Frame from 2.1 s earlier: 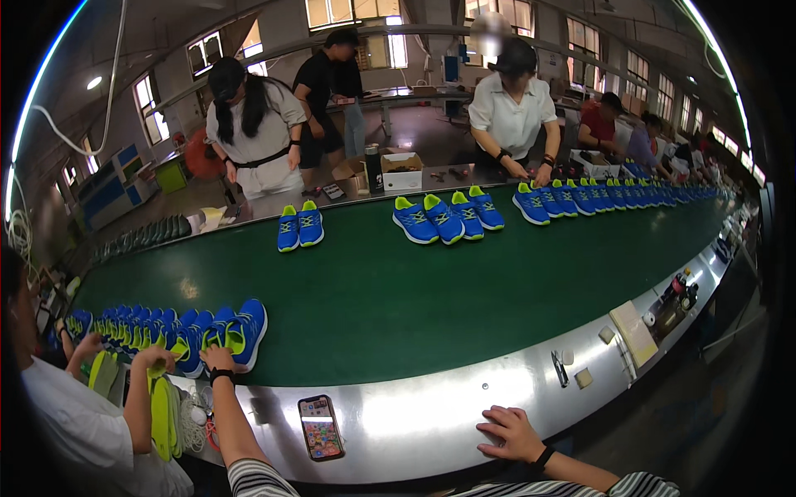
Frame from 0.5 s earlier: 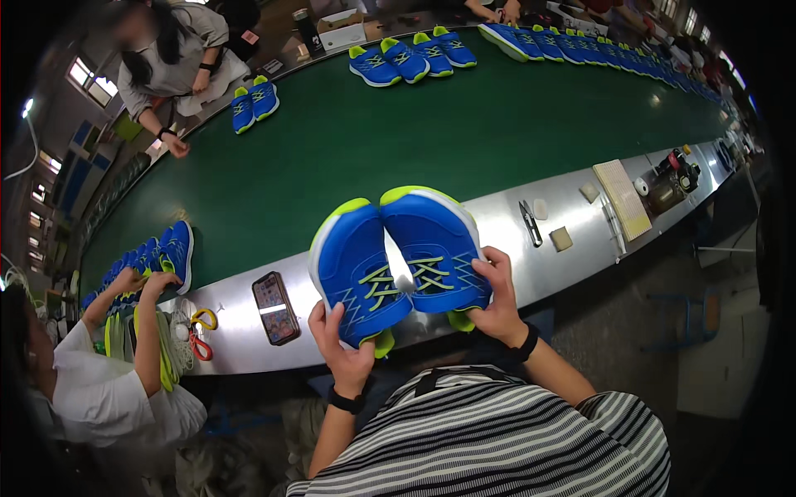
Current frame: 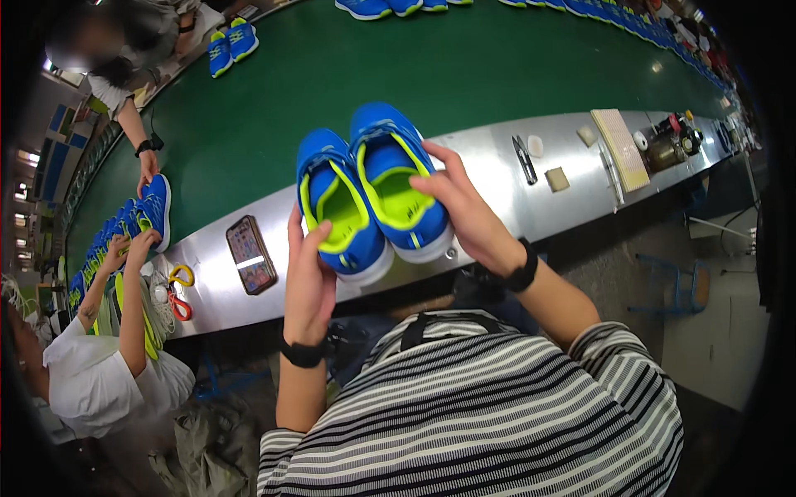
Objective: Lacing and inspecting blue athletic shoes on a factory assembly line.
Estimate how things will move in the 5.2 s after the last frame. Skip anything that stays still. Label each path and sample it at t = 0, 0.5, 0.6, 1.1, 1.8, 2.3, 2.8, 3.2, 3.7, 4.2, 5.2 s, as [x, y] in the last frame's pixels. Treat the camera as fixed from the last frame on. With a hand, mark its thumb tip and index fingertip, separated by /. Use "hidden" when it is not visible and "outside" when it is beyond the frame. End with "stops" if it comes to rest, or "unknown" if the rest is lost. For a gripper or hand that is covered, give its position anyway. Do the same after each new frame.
blue and lime athletic shoe: [336, 205] [353, 210] [351, 207] [366, 188] outside stops
blue and lime athletic shoe: [398, 183] [401, 192] [401, 188] [391, 255] [320, 5] stops
left hand: [326, 225]/[311, 195] [322, 237]/[330, 222] [319, 240]/[332, 229] [320, 249]/[333, 246] [326, 246]/[340, 246] [341, 249]/[341, 251] stops
right hand: [414, 182]/[422, 149] [411, 216]/[409, 182] [409, 224]/[393, 212] [381, 228]/[383, 210] [346, 135]/[337, 108] [420, 249]/[416, 220] [410, 248]/[406, 222] stops

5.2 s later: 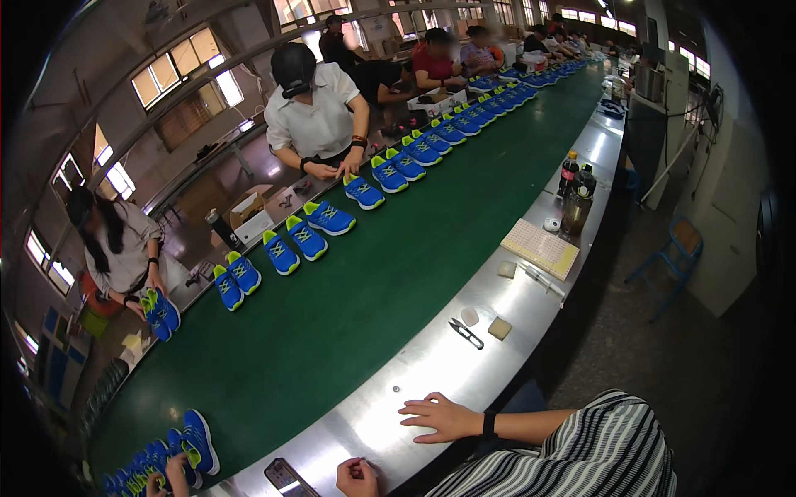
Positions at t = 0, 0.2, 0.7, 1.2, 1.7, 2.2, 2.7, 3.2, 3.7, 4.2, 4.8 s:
blue and lime athletic shoe: [182, 455] [182, 455] [182, 455] [184, 455] [201, 438] [368, 437] [367, 436] [350, 430] [348, 419] [372, 421] [431, 321]
blue and lime athletic shoe: [200, 442] [200, 442] [200, 442] [198, 447] [221, 426] [409, 410] [414, 402] [407, 383] [389, 384] [405, 389] [405, 349]
left hand: [362, 462]/[360, 463] [363, 465]/[361, 466] [236, 466]/[222, 462] [210, 456]/[196, 460] [240, 460]/[214, 452] [384, 463]/[349, 449] [384, 477]/[366, 452] [373, 481]/[344, 457] [342, 447]/[323, 430] [351, 461]/[355, 443] [363, 460]/[367, 455]
right hand: [416, 441]/[404, 424] [417, 441]/[404, 424] [426, 433]/[412, 415] [424, 435]/[413, 419] [418, 438]/[407, 421] [429, 428]/[417, 393] [427, 420]/[412, 408] [441, 422]/[419, 392] [389, 402]/[387, 371] [399, 433]/[387, 435] [366, 330]/[372, 319]

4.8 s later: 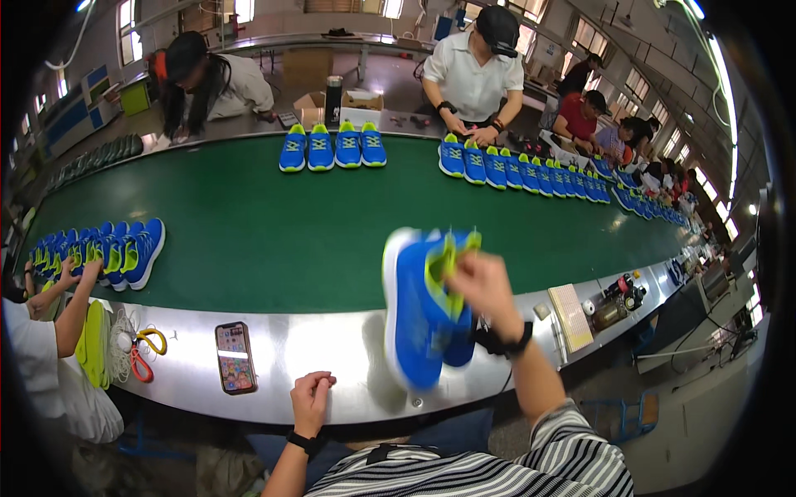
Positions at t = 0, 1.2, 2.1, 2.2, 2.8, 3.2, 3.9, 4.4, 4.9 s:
blue and lime athletic shoe: [458, 304] [457, 170] stops
blue and lime athletic shoe: [417, 311] [426, 162] stops
blue and lime athletic shoe: [128, 252] [137, 259] [236, 267] [332, 342] [335, 367] [317, 354] [326, 340] [342, 348] [371, 314]
blue and lime athletic shoe: [146, 252] [158, 258] [279, 293] [369, 359] [398, 363] [397, 345] [385, 334] [391, 339] [375, 387]
left hand: [323, 380]/[329, 377] [153, 297]/[141, 279] [247, 339]/[236, 308] [334, 410]/[333, 384] [332, 405]/[329, 380] [333, 414]/[310, 373] [341, 367]/[322, 344] [318, 375]/[325, 362] [311, 380]/[320, 377]
right hand: [445, 268]/[454, 263] [389, 424]/[388, 377] [372, 391]/[378, 349] [366, 380]/[392, 339] [415, 390]/[407, 364] [424, 393]/[429, 345] [415, 359]/[422, 319] [393, 376]/[377, 369] [375, 368]/[382, 353]

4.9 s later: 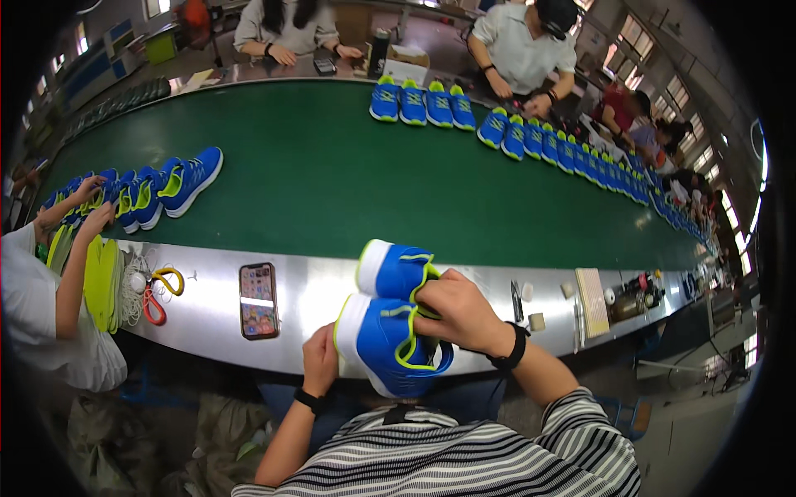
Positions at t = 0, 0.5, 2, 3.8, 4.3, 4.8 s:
blue and lime athletic shoe: [398, 271] [442, 133] stops
blue and lime athletic shoe: [392, 345] [416, 132] stops
blue and lime athletic shoe: [157, 191] [157, 191] [216, 183] [377, 303] [377, 306] [388, 321]
blue and lime athletic shoe: [192, 180] [192, 180] [266, 186] [457, 309] [458, 305] [463, 313]
left hand: [337, 329]/[345, 327] [341, 329]/[349, 328] [242, 239]/[227, 213] [363, 358]/[353, 308] [372, 364]/[348, 305] [366, 377]/[360, 322]
right hand: [414, 320]/[424, 305] [391, 35]/[404, 28] [410, 372]/[422, 330] [470, 347]/[472, 300] [472, 339]/[473, 295] [443, 337]/[437, 313]

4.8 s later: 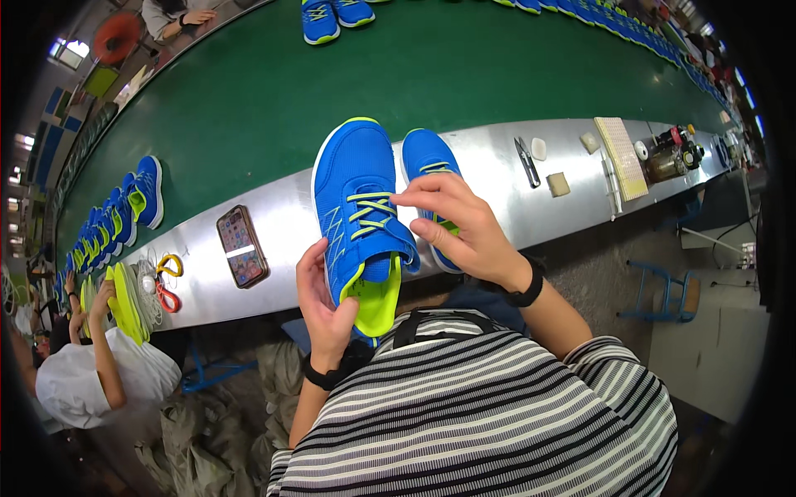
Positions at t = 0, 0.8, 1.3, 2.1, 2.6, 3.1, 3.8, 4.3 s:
blue and lime athletic shoe: [362, 224] [366, 220] [381, 232] [405, 189] [380, 23] [352, 1] stops
blue and lime athletic shoe: [434, 189] [434, 189] [434, 189] [450, 213] [329, 39] [325, 13] stops
blue and lime athletic shoe: [126, 209] [126, 209] [126, 209] [126, 209] [126, 209] [126, 209] [140, 188] [156, 162]
blue and lime athletic shoe: [147, 191] [147, 191] [147, 191] [147, 191] [147, 191] [147, 191] [167, 174] [204, 150]
left hand: [348, 298]/[323, 238] [323, 301]/[313, 242] [343, 300]/[337, 244] [327, 242]/[331, 231] [311, 253]/[309, 250] [274, 238]/[268, 228] [178, 196]/[160, 202] [207, 178]/[199, 180]
right hand: [413, 232]/[395, 203] [459, 225]/[460, 211] [372, 273]/[362, 251] [415, 215]/[412, 210] outside [420, 246]/[408, 211] [440, 264]/[439, 223] [433, 261]/[430, 221]

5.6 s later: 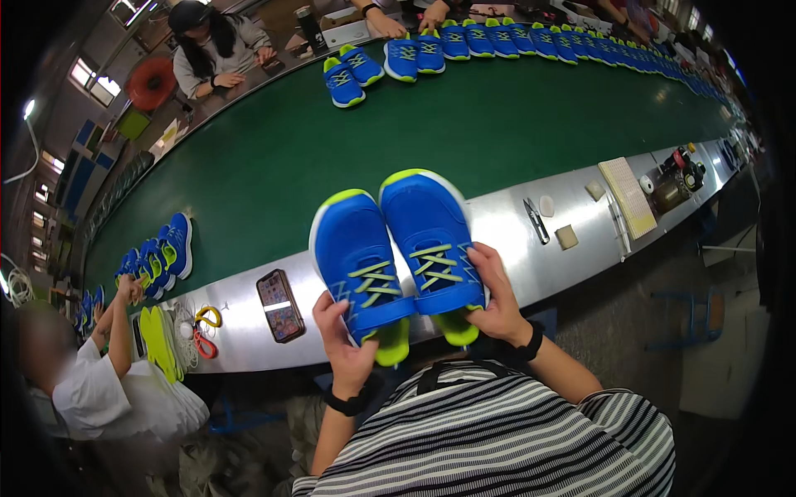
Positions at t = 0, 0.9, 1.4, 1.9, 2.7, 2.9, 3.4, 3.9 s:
blue and lime athletic shoe: [359, 273] [370, 270] [367, 284] [310, 260] [362, 82] stops
blue and lime athletic shoe: [435, 252] [423, 251] [412, 265] [353, 247] [331, 89] stops
blue and lime athletic shoe: hidden hidden hidden [174, 242] [174, 242] [181, 238] [184, 244] [305, 229]
blue and lime athletic shoe: [178, 245] [178, 245] [178, 245] [178, 245] [178, 245] [197, 228] [203, 228] [354, 232]
left hand: [371, 330]/[346, 304] [377, 302]/[353, 278] [407, 307]/[424, 296] [335, 204]/[317, 216] [214, 219]/[203, 217] [196, 243]/[179, 249] [200, 253]/[193, 259] [314, 291]/[303, 276]
right hand: [462, 304]/[462, 249] [437, 271]/[442, 234] [462, 292]/[460, 266] [472, 304]/[476, 281] [477, 305]/[480, 282] [481, 303]/[485, 281] [478, 307]/[482, 283] [463, 297]/[475, 258]

